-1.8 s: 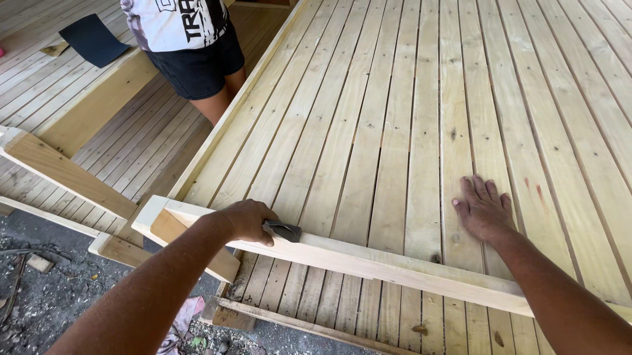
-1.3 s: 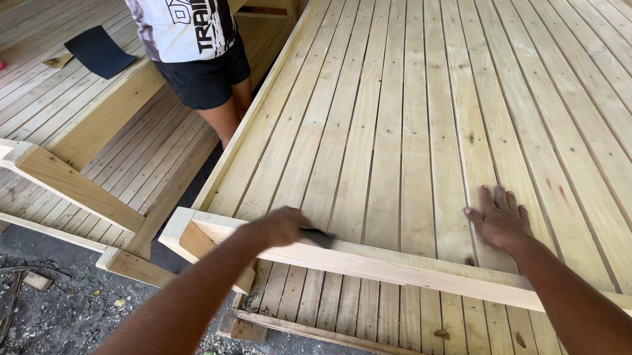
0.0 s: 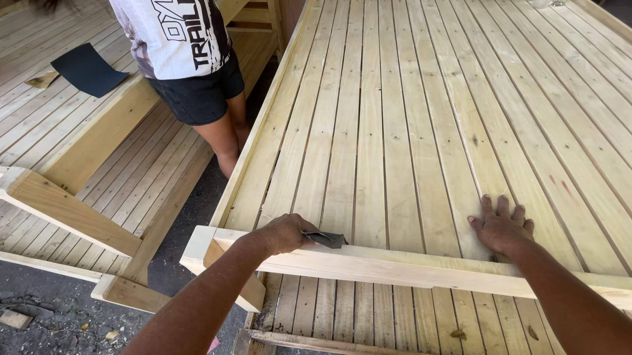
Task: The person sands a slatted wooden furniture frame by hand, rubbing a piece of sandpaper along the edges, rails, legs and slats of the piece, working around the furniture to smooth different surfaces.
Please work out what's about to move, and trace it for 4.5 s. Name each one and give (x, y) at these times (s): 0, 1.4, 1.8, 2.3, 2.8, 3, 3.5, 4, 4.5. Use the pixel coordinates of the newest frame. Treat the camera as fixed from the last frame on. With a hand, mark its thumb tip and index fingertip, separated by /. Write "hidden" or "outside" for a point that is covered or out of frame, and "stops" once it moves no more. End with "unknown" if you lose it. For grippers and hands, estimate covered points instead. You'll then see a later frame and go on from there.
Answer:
folded dark gray sandpaper: (326, 239) (324, 233) (278, 227) (295, 235) (353, 237) (394, 247) (418, 254) (409, 259) (417, 262)
left hand: (311, 244)/(308, 237) (312, 242)/(298, 233) (277, 238)/(264, 231) (300, 246)/(286, 241) (354, 250)/(341, 247) (385, 254)/(373, 249) (417, 262)/(400, 258) (406, 260)/(400, 252) (400, 253)/(410, 252)
right hand: (471, 216)/(486, 194) (464, 212)/(480, 190) (463, 210)/(479, 189) (456, 213)/(470, 190) (446, 213)/(457, 189) (442, 214)/(448, 189) (434, 217)/(434, 190) (429, 218)/(428, 190) (430, 217)/(427, 191)

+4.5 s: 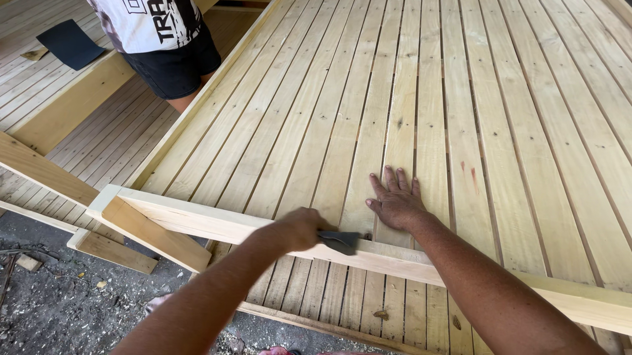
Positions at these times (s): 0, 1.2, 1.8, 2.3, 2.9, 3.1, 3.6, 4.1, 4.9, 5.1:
folded dark gray sandpaper: (339, 241) (236, 209) (208, 196) (226, 197) (235, 201) (320, 223) (318, 231) (324, 228) (381, 230) (320, 219)
left hand: (321, 231)/(336, 231) (220, 208)/(233, 206) (194, 199)/(187, 194) (223, 202)/(218, 200) (229, 207)/(221, 203) (306, 225)/(301, 221) (305, 235)/(305, 230) (313, 236)/(314, 228) (372, 238)/(354, 232) (313, 230)/(301, 217)
right hand: (368, 200)/(373, 175) (392, 201)/(407, 180) (399, 202)/(412, 181) (402, 202)/(414, 181) (399, 200)/(412, 179) (398, 199)/(410, 179) (389, 203)/(393, 181) (399, 211)/(390, 188) (402, 212)/(387, 196) (401, 211)/(389, 196)

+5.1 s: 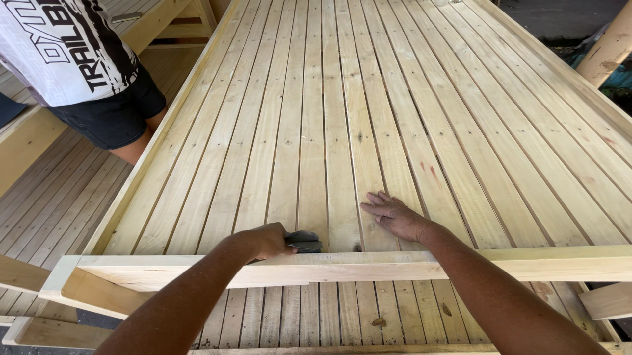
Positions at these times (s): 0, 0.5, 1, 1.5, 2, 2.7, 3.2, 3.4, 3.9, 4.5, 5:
folded dark gray sandpaper: (302, 242) (285, 237) (268, 236) (268, 238) (254, 243) (203, 240) (203, 239) (231, 242) (249, 243) (244, 242) (240, 242)
left hand: (298, 254)/(282, 244) (286, 247)/(273, 244) (268, 246)/(256, 242) (261, 246)/(251, 246) (246, 247)/(240, 255) (198, 248)/(188, 246) (200, 247)/(190, 244) (219, 247)/(209, 245) (238, 248)/(225, 246) (229, 249)/(217, 250) (230, 248)/(218, 245)
right hand: (376, 218)/(362, 205) (381, 217)/(368, 200) (374, 214)/(371, 198) (347, 218)/(346, 198) (349, 220)/(350, 195) (355, 220)/(355, 197) (354, 219)/(354, 197) (354, 218)/(353, 195) (350, 217)/(348, 195) (345, 220)/(340, 198) (343, 221)/(337, 200)

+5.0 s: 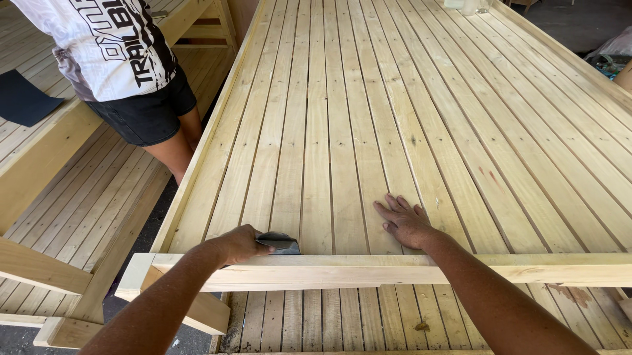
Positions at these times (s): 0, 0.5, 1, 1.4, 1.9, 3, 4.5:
folded dark gray sandpaper: (278, 244) (302, 252) (268, 251) (229, 246) (218, 240) (289, 250) (437, 252)
left hand: (270, 250)/(255, 247) (292, 255)/(292, 253) (256, 253)/(250, 259) (217, 253)/(210, 252) (215, 248)/(203, 252) (284, 258)/(273, 258) (428, 256)/(415, 262)
right hand: (384, 224)/(376, 203) (387, 221)/(379, 201) (391, 220)/(383, 201) (391, 221)/(382, 201) (390, 219)/(381, 200) (396, 225)/(380, 208) (457, 211)/(450, 191)

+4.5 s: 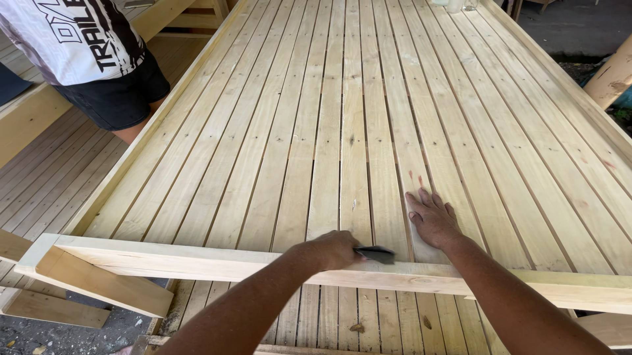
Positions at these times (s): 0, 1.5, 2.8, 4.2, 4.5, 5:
folded dark gray sandpaper: (374, 254) (349, 259) (264, 245) (224, 236) (192, 232) (273, 256)
left hand: (363, 258)/(353, 262) (335, 262)/(333, 257) (250, 244)/(245, 255) (214, 240)/(208, 250) (185, 237)/(175, 243) (259, 250)/(258, 255)
right hand: (411, 214)/(408, 194) (385, 208)/(388, 188) (344, 210)/(344, 192) (296, 211)/(291, 192) stops

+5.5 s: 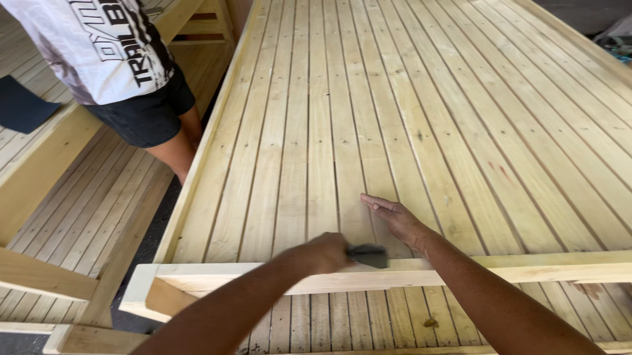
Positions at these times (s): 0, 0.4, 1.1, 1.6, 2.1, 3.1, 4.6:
folded dark gray sandpaper: (366, 255) (358, 250) (419, 251) (448, 242) (428, 241) (426, 241) (408, 257)
left hand: (356, 264)/(341, 266) (352, 261)/(335, 262) (414, 259)/(395, 265) (444, 256)/(424, 256) (416, 251)/(402, 257) (417, 253)/(398, 254) (395, 254)/(384, 264)
right hand: (373, 204)/(362, 197) (423, 203)/(409, 195) (475, 201)/(459, 194) (463, 200)/(449, 195) (462, 200)/(446, 195) (467, 202)/(454, 200) (465, 199)/(454, 195)

